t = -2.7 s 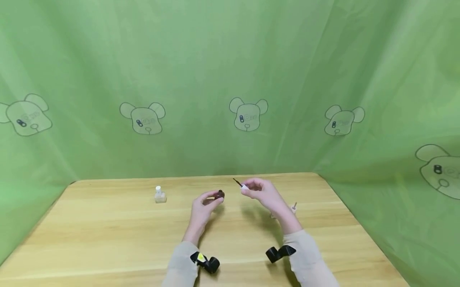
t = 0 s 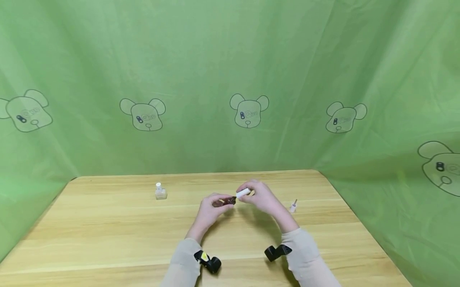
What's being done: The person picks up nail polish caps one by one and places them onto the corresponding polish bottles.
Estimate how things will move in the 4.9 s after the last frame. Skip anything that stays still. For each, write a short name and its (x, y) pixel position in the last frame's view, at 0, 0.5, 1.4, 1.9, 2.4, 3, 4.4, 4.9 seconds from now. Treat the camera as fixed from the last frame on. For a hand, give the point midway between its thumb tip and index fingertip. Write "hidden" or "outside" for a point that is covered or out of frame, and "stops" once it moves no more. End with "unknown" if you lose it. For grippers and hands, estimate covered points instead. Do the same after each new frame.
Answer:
white cap with dark brush: (243, 193) (239, 197) (234, 191) stops
right hand: (249, 194) (246, 199) (244, 184) stops

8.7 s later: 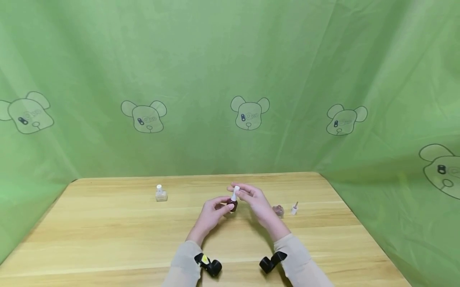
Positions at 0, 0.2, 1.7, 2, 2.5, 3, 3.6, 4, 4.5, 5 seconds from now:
dark red nail polish bottle: (232, 206) (232, 206) (233, 206) (234, 207) (234, 208) (229, 204) (219, 196) (217, 193) stops
white cap with dark brush: (235, 193) (235, 194) (235, 194) (237, 195) (237, 197) (232, 193) (221, 188) (217, 184) stops
left hand: (244, 201) (244, 202) (245, 202) (246, 203) (246, 205) (241, 200) (231, 193) stops
right hand: (245, 187) (244, 188) (245, 189) (247, 192) (247, 193) (245, 189) (264, 177) (283, 173) (309, 180) (324, 184)

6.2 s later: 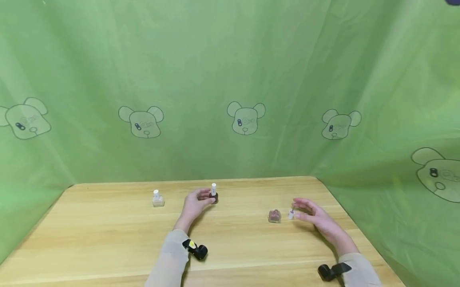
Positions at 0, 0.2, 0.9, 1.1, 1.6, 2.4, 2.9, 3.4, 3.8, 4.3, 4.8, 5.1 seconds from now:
pink nail polish bottle: (275, 216) (275, 216) (275, 216) (275, 216) (275, 216) (275, 216) (275, 216) (275, 215) (275, 215) (270, 214) (262, 208) (261, 207)
white cap with pink brush: (291, 214) (291, 214) (292, 214) (292, 215) (292, 214) (293, 210) (296, 208) (296, 204) (297, 205) (298, 203) (292, 202) (290, 200)
left hand: (224, 194) (221, 193) (230, 206) (236, 210) (250, 214) (274, 209) (282, 210) (285, 212) (285, 214) (281, 212) (273, 206) (272, 206)
right hand: (306, 206) (304, 208) (300, 211) (300, 211) (301, 211) (301, 206) (304, 204) (303, 202) (305, 203) (305, 201) (300, 201) (298, 200)

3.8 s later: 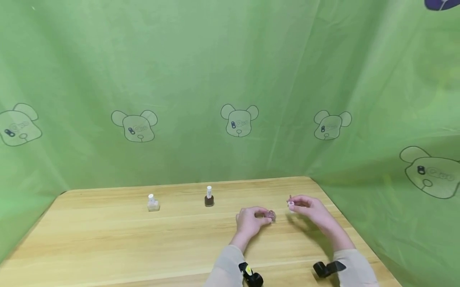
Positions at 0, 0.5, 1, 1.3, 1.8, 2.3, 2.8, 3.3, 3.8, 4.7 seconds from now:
pink nail polish bottle: (270, 216) (266, 215) (257, 209) (257, 208) (258, 208) (259, 210) (261, 212) (261, 212) stops
white cap with pink brush: (291, 205) (292, 203) (287, 203) (285, 201) (284, 204) (281, 205) (279, 206) (278, 207) (276, 209) (274, 212)
left hand: (281, 214) (277, 212) (268, 207) (268, 207) (270, 206) (271, 210) (273, 212) (274, 212) (277, 214) (279, 214)
right hand: (299, 203) (300, 201) (295, 201) (292, 200) (292, 202) (288, 205) (286, 206) (285, 207) (283, 210) (281, 212)

